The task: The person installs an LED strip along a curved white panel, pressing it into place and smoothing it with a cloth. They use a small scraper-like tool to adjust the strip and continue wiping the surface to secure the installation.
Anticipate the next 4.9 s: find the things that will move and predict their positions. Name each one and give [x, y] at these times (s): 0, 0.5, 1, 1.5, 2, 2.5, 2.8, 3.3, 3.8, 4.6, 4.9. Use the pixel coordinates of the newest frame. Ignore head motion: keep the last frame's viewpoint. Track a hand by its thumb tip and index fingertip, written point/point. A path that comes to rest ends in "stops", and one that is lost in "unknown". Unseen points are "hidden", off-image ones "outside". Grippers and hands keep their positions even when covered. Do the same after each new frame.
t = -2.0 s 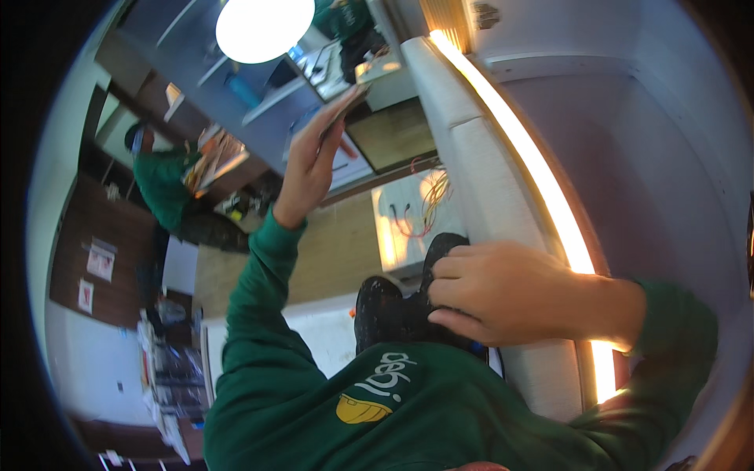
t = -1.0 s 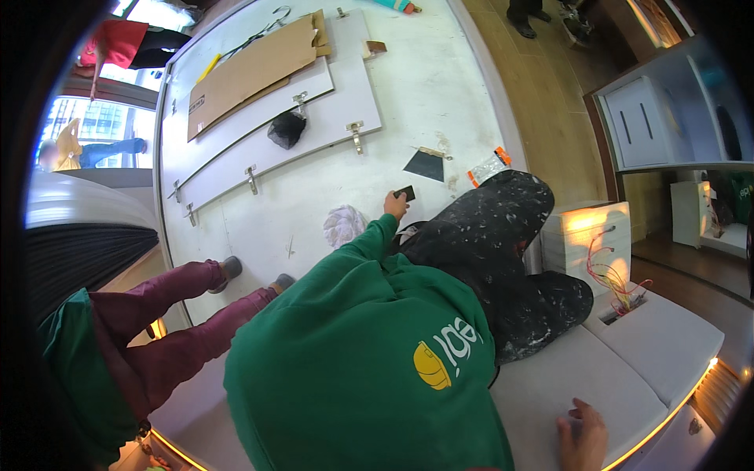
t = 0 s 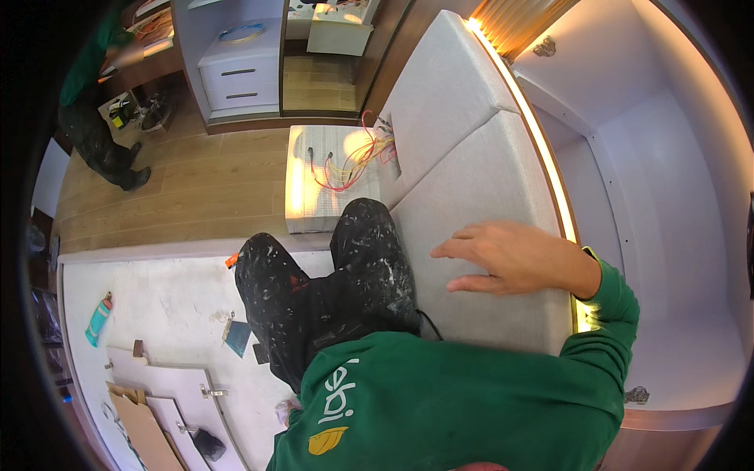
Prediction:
white cloth: [285, 411] [255, 412] [364, 191] [546, 50] [523, 109] [600, 180] [586, 182] [588, 194] [587, 221] [596, 249] [595, 239]
left hand: [264, 387]/[267, 390] [250, 408]/[252, 414] [307, 198]/[293, 157] [349, 214]/[354, 173] [298, 225]/[300, 208] [383, 187]/[392, 172] [492, 68]/[496, 61] [499, 57]/[498, 62] [488, 56]/[495, 63] stops
right hand: [453, 290]/[443, 257] [455, 292]/[429, 246] [452, 265]/[466, 179] [566, 60]/[550, 32] [536, 112]/[517, 98] [611, 176]/[606, 168] [582, 180]/[581, 183] [580, 191]/[577, 186] [575, 213]/[571, 213] [577, 231]/[572, 225] [577, 223]/[571, 220]

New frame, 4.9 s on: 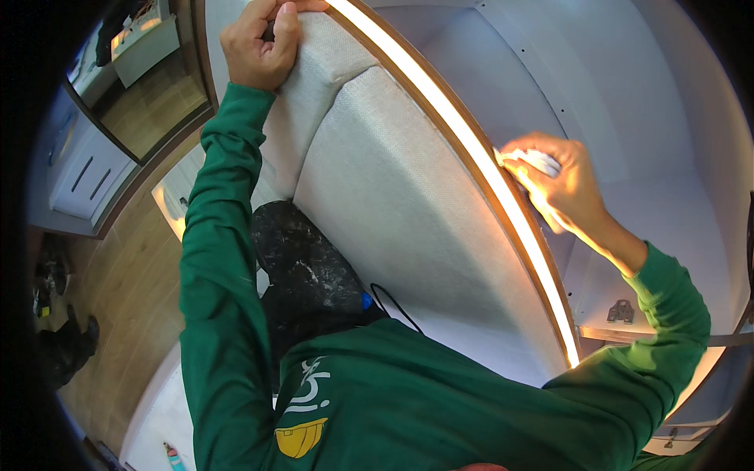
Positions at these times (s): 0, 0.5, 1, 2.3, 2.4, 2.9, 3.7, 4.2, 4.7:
white cloth: [534, 162] [533, 160] [516, 131] [510, 126] [511, 130] [486, 95] [406, 9] [409, 18] outside
right hand: [506, 162]/[498, 159] [508, 161]/[500, 158] [497, 142]/[490, 139] [483, 120]/[472, 113] [487, 128]/[476, 120] [476, 112]/[465, 108] [396, 24]/[384, 24] [408, 32]/[403, 38] outside

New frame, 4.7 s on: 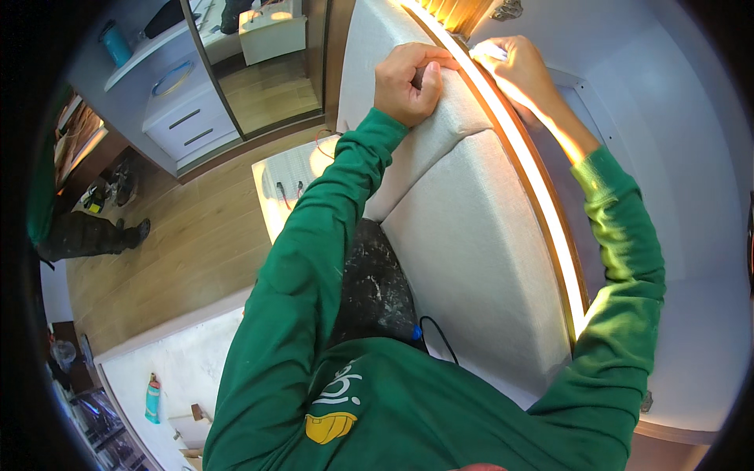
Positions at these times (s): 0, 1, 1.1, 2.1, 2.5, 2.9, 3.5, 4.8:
white cloth: [492, 53] [486, 50] [499, 61] [475, 46] [488, 47] [492, 45] [498, 56] [486, 39]
right hand: [481, 58]/[477, 56] [474, 46]/[468, 41] [486, 64]/[478, 58] [463, 45]/[466, 44] [472, 48]/[475, 47] [473, 47]/[479, 49] [472, 48]/[477, 49] [477, 45]/[479, 38]

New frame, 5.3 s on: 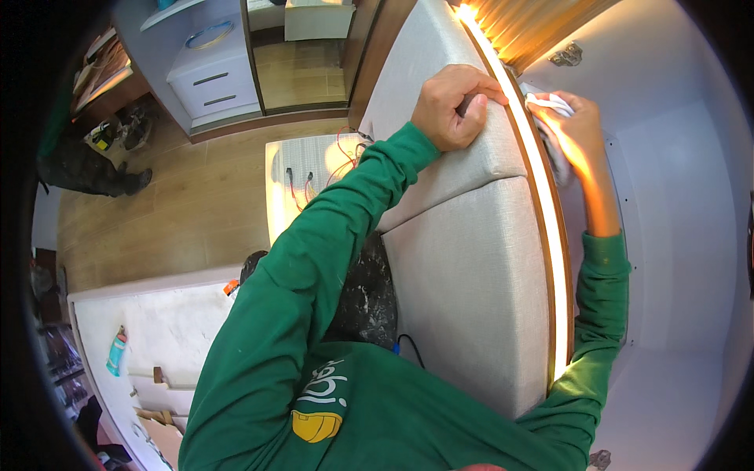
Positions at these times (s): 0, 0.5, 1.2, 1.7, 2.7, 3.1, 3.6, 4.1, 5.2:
white cloth: [551, 108] [538, 80] [535, 80] [541, 92] [548, 129] [522, 104] [545, 149] [549, 140] [555, 139]
left hand: [478, 95]/[496, 89] [480, 95]/[495, 88] [480, 97]/[496, 91] [480, 100]/[497, 92] [466, 91]/[475, 76] [462, 91]/[469, 76] [467, 93]/[476, 77] [476, 97]/[489, 83] [479, 98]/[497, 88]
right hand: [534, 99]/[536, 96] [522, 75]/[528, 75] [526, 86]/[531, 80] [529, 92]/[532, 91] [549, 97]/[541, 90] [513, 84]/[512, 84] [537, 151]/[534, 155] [534, 135]/[531, 132] [535, 120]/[532, 120]

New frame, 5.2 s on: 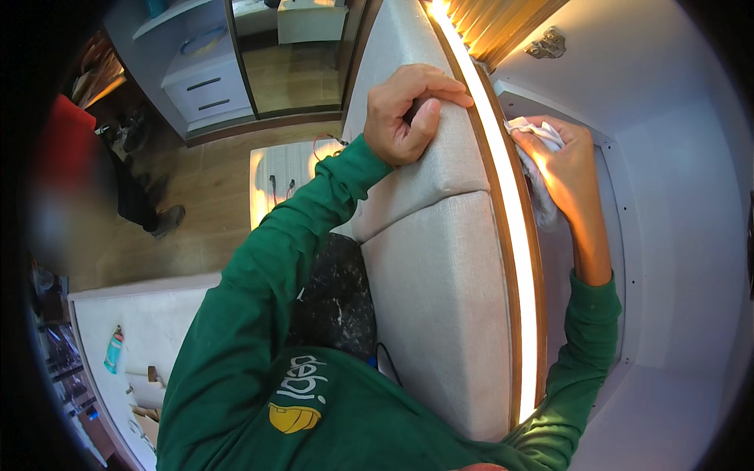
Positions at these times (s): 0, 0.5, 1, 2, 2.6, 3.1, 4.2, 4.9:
white cloth: [537, 144] [523, 108] [529, 116] [524, 115] [528, 141] [522, 116] [493, 72] [521, 166]
right hand: [512, 123]/[511, 122] [506, 102]/[504, 100] [503, 108]/[507, 101] [506, 110]/[504, 111] [513, 127]/[510, 118] [506, 105]/[507, 106] [489, 72]/[498, 78] [528, 171]/[516, 155]

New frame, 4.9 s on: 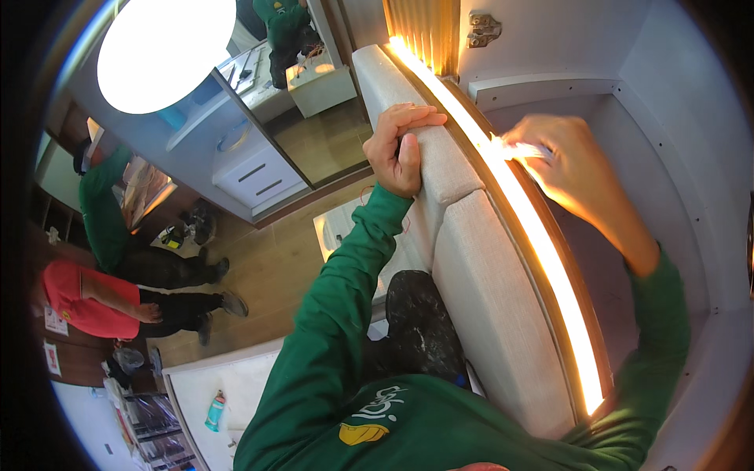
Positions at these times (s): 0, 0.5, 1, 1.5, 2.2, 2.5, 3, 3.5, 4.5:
white cloth: [522, 151] [589, 83] [428, 12] [403, 104] [371, 110] [369, 111] [370, 128] [414, 55] [367, 134]
left hand: [413, 131]/[423, 108] [453, 36]/[468, 28] outside [452, 61]/[451, 46] [434, 80]/[454, 85] [433, 86]/[456, 90] [429, 93]/[468, 101] [423, 98]/[461, 100] [444, 87]/[452, 85]
right hand: [530, 153]/[514, 143] outside/[578, 4] [542, 258]/[543, 226] [459, 389]/[455, 383] [464, 389]/[467, 385] [465, 388]/[468, 384] [464, 385]/[459, 382] [464, 383]/[463, 382] [461, 385]/[470, 381]

